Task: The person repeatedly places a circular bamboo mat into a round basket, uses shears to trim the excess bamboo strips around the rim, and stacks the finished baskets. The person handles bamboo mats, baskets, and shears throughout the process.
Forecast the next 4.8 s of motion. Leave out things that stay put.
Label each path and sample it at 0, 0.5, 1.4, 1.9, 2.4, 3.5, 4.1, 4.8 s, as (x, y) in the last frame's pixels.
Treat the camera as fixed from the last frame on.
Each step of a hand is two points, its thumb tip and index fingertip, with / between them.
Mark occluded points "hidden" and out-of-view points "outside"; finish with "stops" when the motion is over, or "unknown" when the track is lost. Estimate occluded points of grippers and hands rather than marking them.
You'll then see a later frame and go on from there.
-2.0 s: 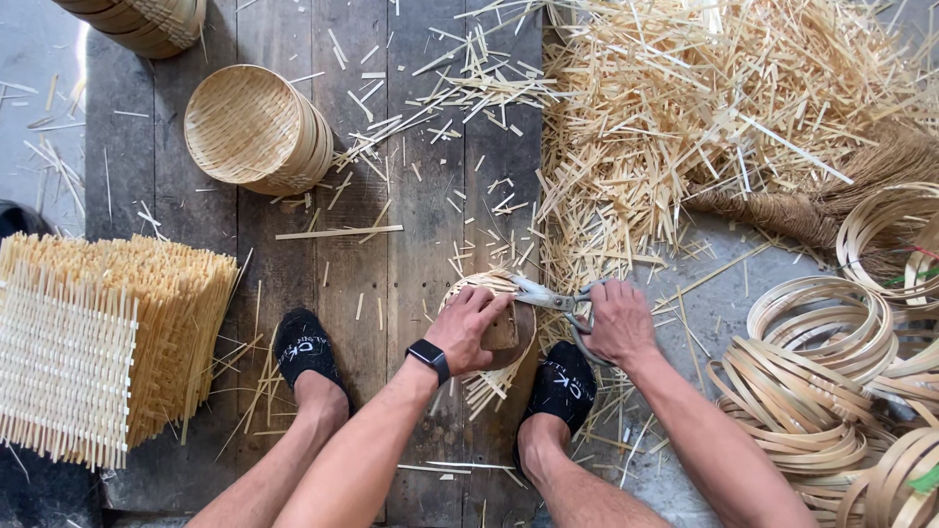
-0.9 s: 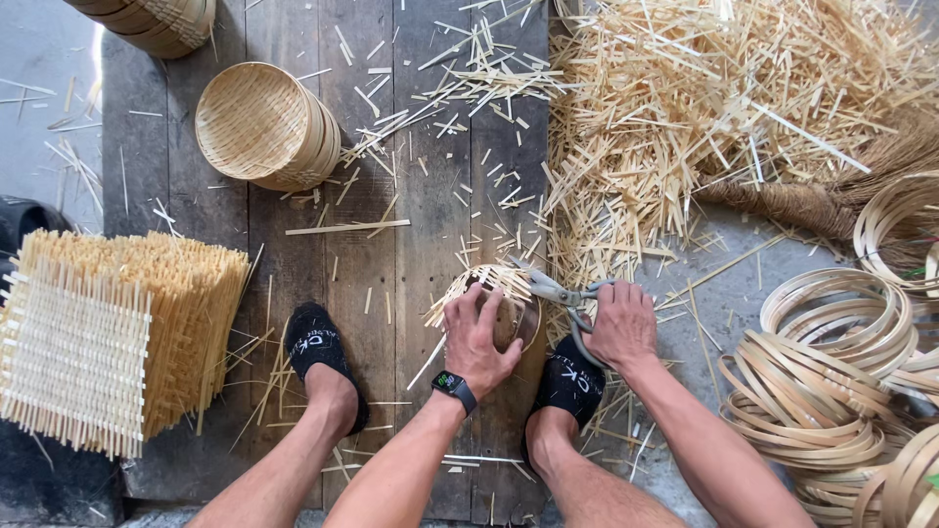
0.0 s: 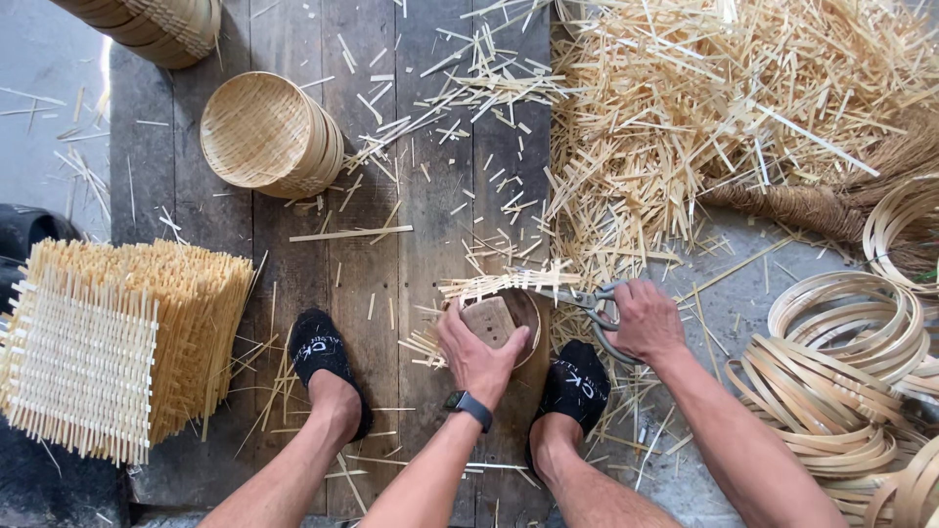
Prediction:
metal shears: (590, 304) (588, 305) (580, 294) (586, 299) (578, 294) (647, 256) stops
round wooden mold with block handle: (491, 321) (494, 316) (484, 308) (495, 315) (490, 313) (502, 344) (496, 339) (495, 313)
round woven bamboo basket: (496, 296) (490, 301) (483, 305) (494, 314) (488, 312) (503, 337) (497, 334) (497, 318)
left hand: (525, 331)/(459, 292) (516, 336)/(472, 283) (516, 352)/(505, 298) (503, 356)/(522, 325) (511, 347)/(505, 296) (504, 294)/(498, 287) (455, 299)/(454, 298) (463, 342)/(469, 336)
right hand: (603, 317)/(622, 299) (605, 309)/(617, 302) (593, 297)/(606, 291) (596, 301)/(614, 288) (597, 302)/(611, 291) (537, 328)/(541, 321) (535, 332)/(548, 327) (534, 339)/(530, 342)

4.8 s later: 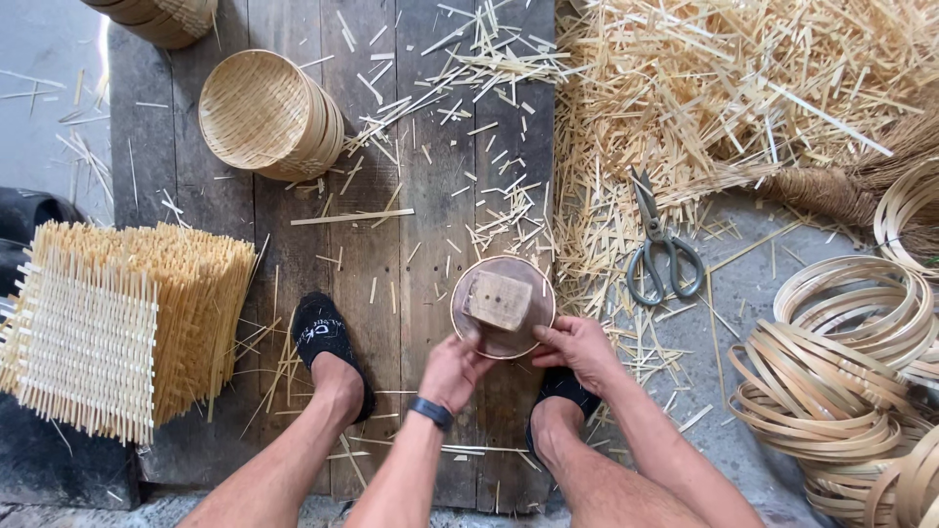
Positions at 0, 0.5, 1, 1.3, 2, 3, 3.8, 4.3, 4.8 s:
round wooden mold with block handle: (502, 304) (497, 306) (531, 307) (534, 307) (536, 310) (638, 302) (642, 304) (645, 296) (495, 293)
round woven bamboo basket: (503, 308) (495, 307) (512, 282) (517, 281) (518, 284) (451, 285) (265, 110) (278, 102) (278, 102)
left hand: (469, 332)/(476, 326) (469, 330)/(474, 325) (498, 308)/(488, 278) (502, 304)/(499, 276) (506, 297)/(497, 267) (500, 310)/(492, 284) (277, 159)/(284, 145) (333, 184)/(305, 148) (438, 291)/(429, 269)
right hand: (540, 330)/(536, 332) (532, 326)/(525, 337) (521, 316)/(536, 296) (526, 315)/(538, 300) (526, 308)/(533, 298) (620, 318)/(666, 289) (623, 322)/(676, 284) (631, 305)/(690, 276) (523, 302)/(521, 306)

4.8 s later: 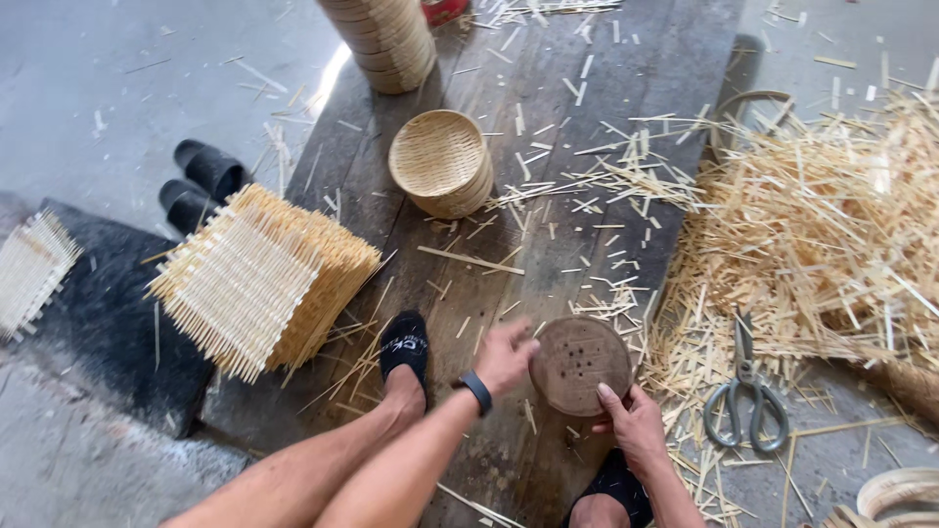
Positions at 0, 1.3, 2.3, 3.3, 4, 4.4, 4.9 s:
woven bamboo mat: (235, 289) (583, 359) (617, 342) stops
left hand: (535, 344)/(530, 321) (531, 345)/(505, 314) (529, 298)/(485, 265) (476, 281)/(448, 256) (493, 281)/(465, 259) (509, 287)/(484, 261) (495, 289)/(469, 267)
right hand: (607, 384)/(599, 387) (628, 387)/(630, 378) outside outside outside unknown

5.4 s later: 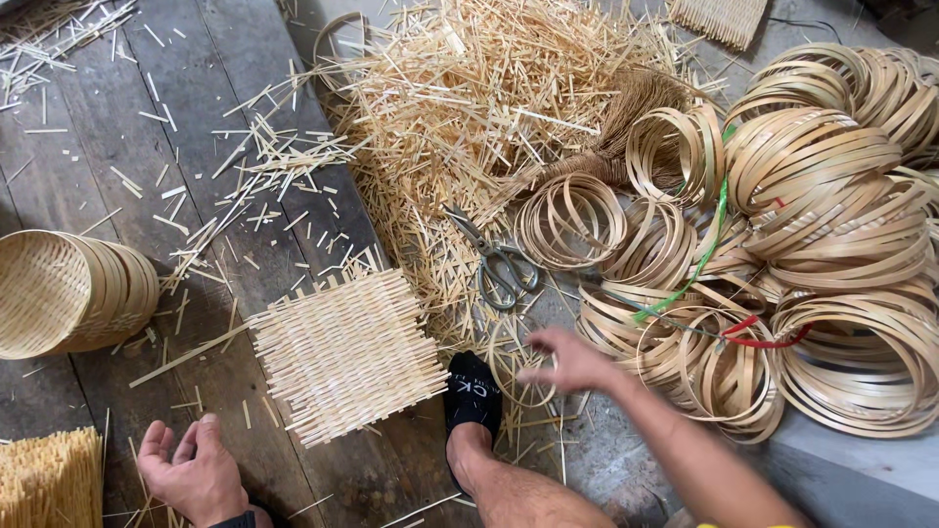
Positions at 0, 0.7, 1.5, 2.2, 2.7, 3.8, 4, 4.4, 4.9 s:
single bamboo hoop: (521, 362) (476, 338) (422, 457) (459, 446) (365, 358) (364, 348) (361, 343) (362, 346) (368, 350)
left hand: (209, 421)/(159, 429) (364, 384)/(396, 350) (247, 411)/(326, 439) (253, 404)/(325, 459) (200, 409)/(241, 412) (283, 380)/(280, 380) (290, 377)/(282, 374) (293, 377)/(284, 373) (304, 381)/(291, 379)
right hand: (526, 377)/(530, 342) (560, 287)/(550, 339) (335, 513)/(335, 494) (329, 465)/(318, 450) (394, 337)/(367, 359) (388, 337)/(389, 323) (389, 332)/(387, 319) (393, 336)/(392, 325) (401, 337)/(401, 326)

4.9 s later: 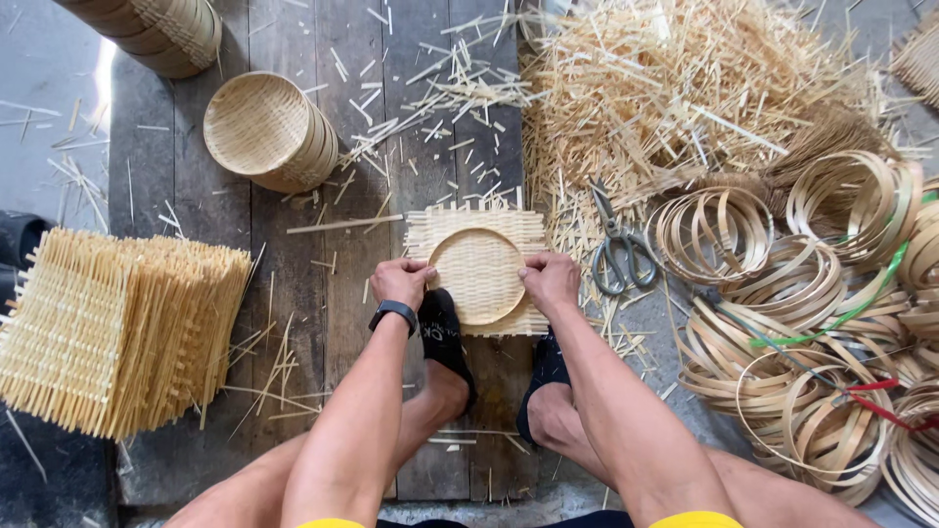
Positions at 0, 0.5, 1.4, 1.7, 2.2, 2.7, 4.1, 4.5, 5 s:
metal shears: (618, 243) (618, 243) (618, 243) (618, 243) (618, 243) (618, 243) (618, 243) (607, 255) (599, 287)
round wooden mold with block handle: hidden hidden hidden hidden hidden hidden (472, 286) (455, 299) (465, 291)
woven bamboo mat: (475, 271) (479, 266) (527, 243) (529, 237) (532, 241) (513, 267) (494, 314) (472, 296) (468, 284)
single bamboo hoop: (475, 276) (477, 277) (505, 269) (506, 269) (510, 270) (500, 282) hidden hidden hidden
left hand: (430, 270)/(421, 264) (432, 268)/(423, 262) (488, 231)/(493, 224) (491, 231)/(495, 223) (490, 229)/(493, 225) (491, 229)/(491, 229) (465, 336)/(471, 324) (469, 320)/(433, 281) (475, 312)/(471, 255)
right hand: (524, 270)/(527, 262) (527, 273)/(531, 266) (470, 310)/(481, 254) (471, 303)/(474, 257) (470, 296)/(479, 252) (505, 229)/(500, 225) (631, 286)/(643, 290) (599, 299)/(625, 272) (587, 324)/(601, 315)

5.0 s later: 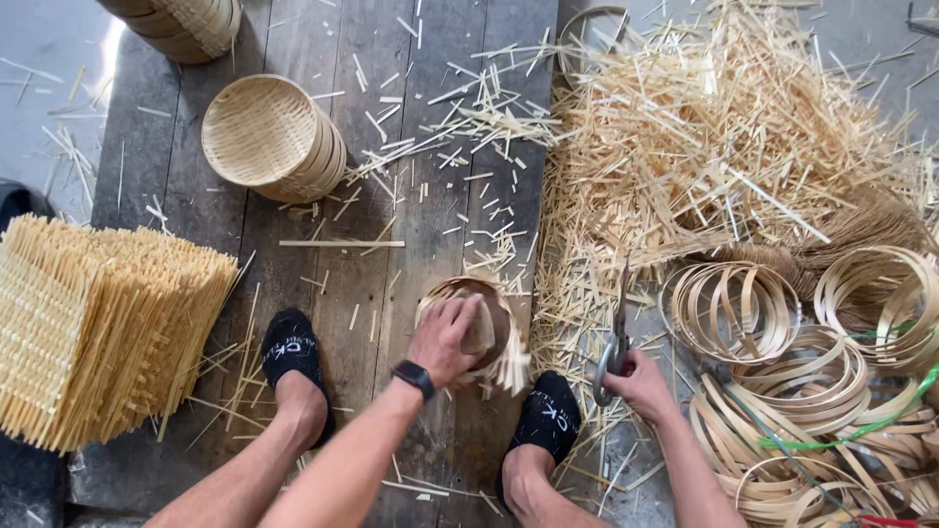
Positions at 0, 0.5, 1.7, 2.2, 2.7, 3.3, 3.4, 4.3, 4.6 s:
metal shears: (616, 345) (534, 379) (548, 348) (552, 327) (579, 330) (566, 331) (565, 327) (560, 341) (561, 337)
round wooden mold with block handle: (471, 326) (475, 338) (476, 321) (484, 322) (487, 334) (490, 344) stops
woven bamboo mat: (472, 334) (465, 325) (472, 310) (477, 313) stops
left hand: (478, 347)/(482, 290) (488, 368)/(459, 298) (512, 342)/(448, 293) (507, 348)/(456, 294) (502, 364)/(469, 295) (479, 376)/(491, 302) (477, 377)/(492, 303) (494, 378)/(487, 314) (496, 380)/(487, 314)
right hand: (596, 373)/(613, 364) (519, 375)/(525, 399) (552, 370)/(581, 360) (561, 340)/(585, 342) (579, 351)/(609, 335) (576, 350)/(603, 339) (568, 353)/(599, 335) (563, 363)/(595, 355) (584, 349)/(592, 343)

